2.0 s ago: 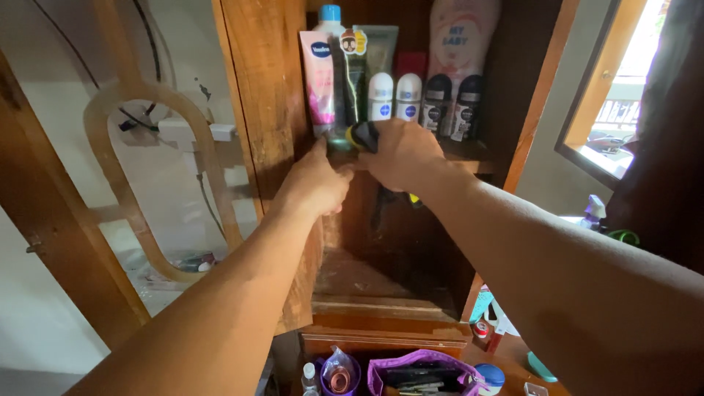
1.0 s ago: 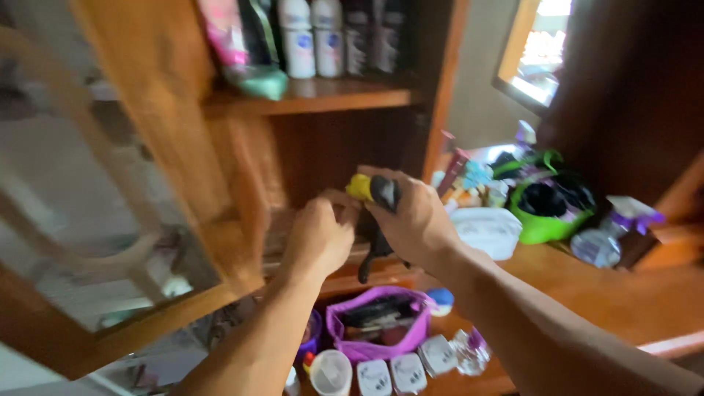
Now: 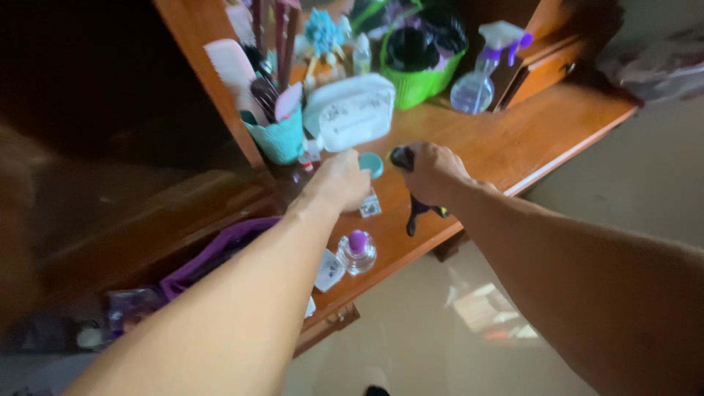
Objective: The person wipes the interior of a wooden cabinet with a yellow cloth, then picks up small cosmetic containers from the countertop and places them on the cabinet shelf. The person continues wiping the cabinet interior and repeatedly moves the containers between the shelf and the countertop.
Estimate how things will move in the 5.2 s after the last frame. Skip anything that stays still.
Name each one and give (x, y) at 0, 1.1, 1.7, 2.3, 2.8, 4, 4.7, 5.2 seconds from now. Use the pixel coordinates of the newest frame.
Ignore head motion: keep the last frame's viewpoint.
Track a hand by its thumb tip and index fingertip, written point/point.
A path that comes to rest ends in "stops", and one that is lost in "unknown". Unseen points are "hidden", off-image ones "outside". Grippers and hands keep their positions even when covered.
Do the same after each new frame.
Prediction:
yellow and dark grey cloth: (407, 167) (381, 172) (396, 169) (353, 201) (215, 180) outside outside outside
thin round teal compact: (371, 165) (362, 162) (373, 159) (319, 194) (194, 237) hidden hidden hidden
left hand: (368, 170)/(357, 163) (357, 172)/(348, 163) (365, 155)/(357, 147) (322, 183)/(328, 184) (189, 213)/(194, 210) outside outside outside
right hand: (404, 169)/(407, 160) (372, 174)/(376, 154) (382, 161)/(391, 163) (337, 203)/(344, 201) (199, 176)/(197, 170) outside outside outside

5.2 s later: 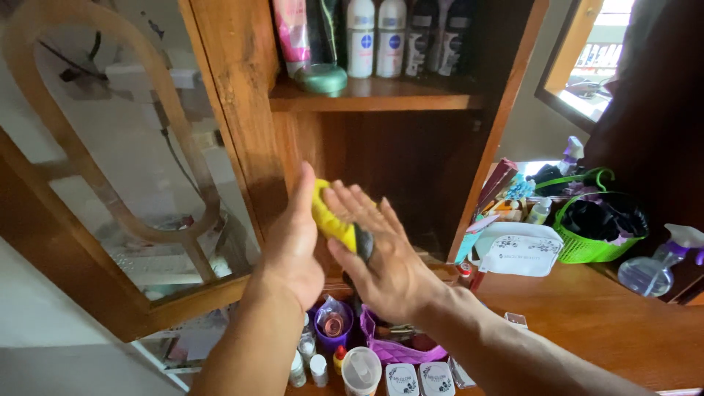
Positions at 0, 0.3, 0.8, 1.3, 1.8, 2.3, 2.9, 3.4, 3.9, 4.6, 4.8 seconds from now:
yellow and dark grey cloth: (338, 223) (342, 223) (347, 226) (363, 202) (361, 209) (348, 211) (371, 181) (374, 182) (360, 171) (353, 220) (363, 197)
thin round teal compact: hidden hidden hidden (345, 214) hidden hidden (352, 196) (344, 188) hidden hidden hidden
left hand: (302, 167)/(332, 184) (305, 162)/(343, 180) (306, 168)/(337, 185) (322, 163)/(363, 178) (333, 164)/(360, 176) (311, 152)/(350, 167) (352, 190)/(366, 194) (340, 183)/(326, 199) (340, 177)/(361, 188) (314, 172)/(354, 183) (333, 174)/(365, 191)
right hand: (335, 248)/(327, 195) (334, 250)/(330, 191) (345, 252)/(341, 196) (361, 219)/(361, 171) (353, 221)/(352, 169) (336, 235)/(341, 178) (375, 175)/(378, 201) (387, 172)/(363, 178) (350, 183)/(352, 184) (351, 241)/(337, 200) (356, 212)/(370, 191)

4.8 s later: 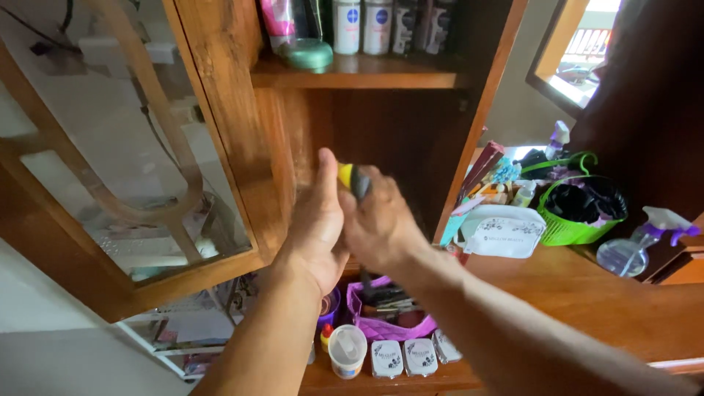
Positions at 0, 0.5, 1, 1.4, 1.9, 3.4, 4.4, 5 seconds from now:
yellow and dark grey cloth: (352, 179) (370, 182) (366, 198) (370, 187) (376, 188) (403, 95) (393, 79) (387, 65)
thin round teal compact: hidden (353, 191) (342, 214) (349, 200) (341, 188) (351, 69) stops
left hand: (320, 154)/(353, 172) (349, 186)/(361, 178) (346, 198)/(329, 207) (349, 192)/(339, 200) (337, 176)/(342, 195) (327, 55)/(336, 56) (358, 74)/(355, 72) (348, 91)/(349, 99)
right hand: (345, 194)/(358, 173) (389, 161)/(367, 177) (379, 184)/(358, 193) (385, 172)/(365, 182) (359, 188)/(360, 188) (376, 92)/(397, 78) (373, 80)/(400, 83) (383, 85)/(412, 71)

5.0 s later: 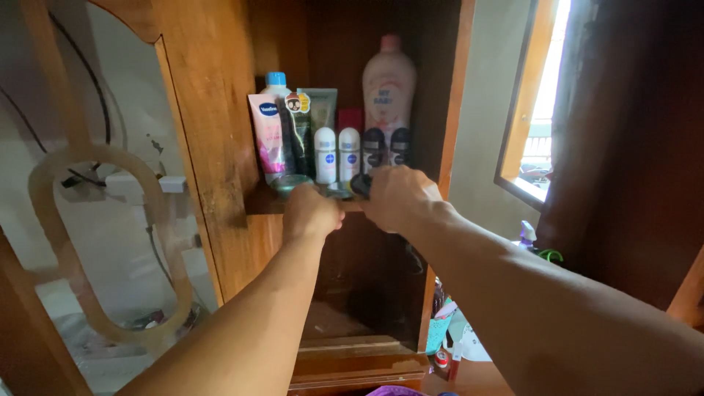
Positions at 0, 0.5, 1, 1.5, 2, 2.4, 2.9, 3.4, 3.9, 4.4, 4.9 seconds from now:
yellow and dark grey cloth: (362, 187) (369, 193) (365, 215) (359, 225) (357, 230) (373, 228) (459, 300) (539, 382) outside outside outside
small clear rectangular case: outside outside outside outside outside outside outside outside outside outside (498, 389)
left hand: (334, 205)/(335, 211) (351, 210)/(327, 179) (351, 232)/(327, 178) (345, 249)/(316, 184) (346, 251)/(313, 189) (355, 244)/(319, 180) (418, 313)/(409, 301) (471, 379)/(461, 364) (499, 381)/(490, 384) (495, 385)/(482, 385) (483, 377)/(466, 374)
right hand: (360, 202)/(382, 190) (362, 205)/(376, 192) (361, 230)/(362, 178) (352, 242)/(366, 176) (356, 247)/(364, 179) (350, 243)/(369, 177) (449, 296)/(455, 291) (529, 373)/(539, 377) outside outside (504, 391)/outside

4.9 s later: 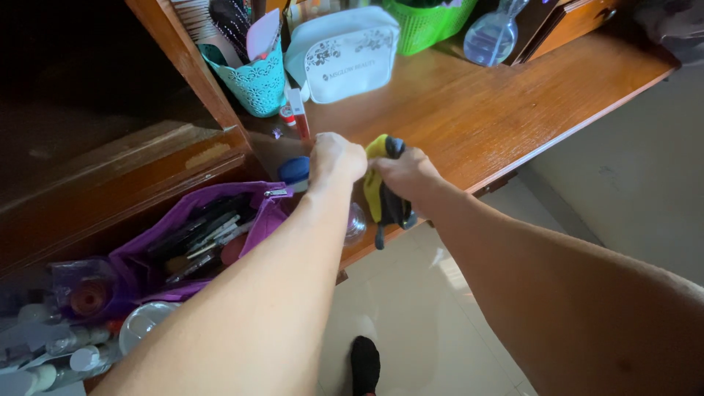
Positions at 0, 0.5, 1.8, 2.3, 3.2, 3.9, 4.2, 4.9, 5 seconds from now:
yellow and dark grey cloth: (381, 185) (390, 174) outside hidden hidden hidden outside hidden hidden
small clear rectangular case: (364, 163) (360, 155) hidden hidden hidden hidden hidden outside outside
left hand: (350, 147)/(332, 148) (347, 135)/(350, 144) outside unknown
right hand: (373, 160)/(374, 166) (377, 147)/(370, 147) outside unknown

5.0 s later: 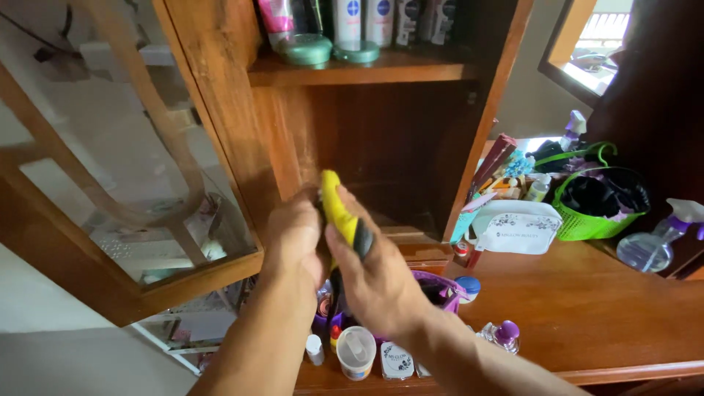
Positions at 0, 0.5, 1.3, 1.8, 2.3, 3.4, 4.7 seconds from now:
yellow and dark grey cloth: (342, 217) (361, 180) (346, 206) (338, 196) (335, 212) (331, 203) (337, 220)
small clear rectangular case: (319, 198) (344, 194) hidden hidden hidden hidden hidden
left hand: (317, 180)/(331, 184) (342, 183)/(350, 191) (320, 179)/(338, 176) (323, 177)/(332, 179) (317, 174)/(325, 179) (316, 180)/(331, 183) (312, 194)/(329, 201)
right hand: (334, 233)/(335, 191) (365, 177)/(348, 176) (344, 232)/(345, 177) (334, 216)/(337, 162) (335, 235)/(325, 181) (331, 229)/(327, 181) (328, 234)/(326, 204)

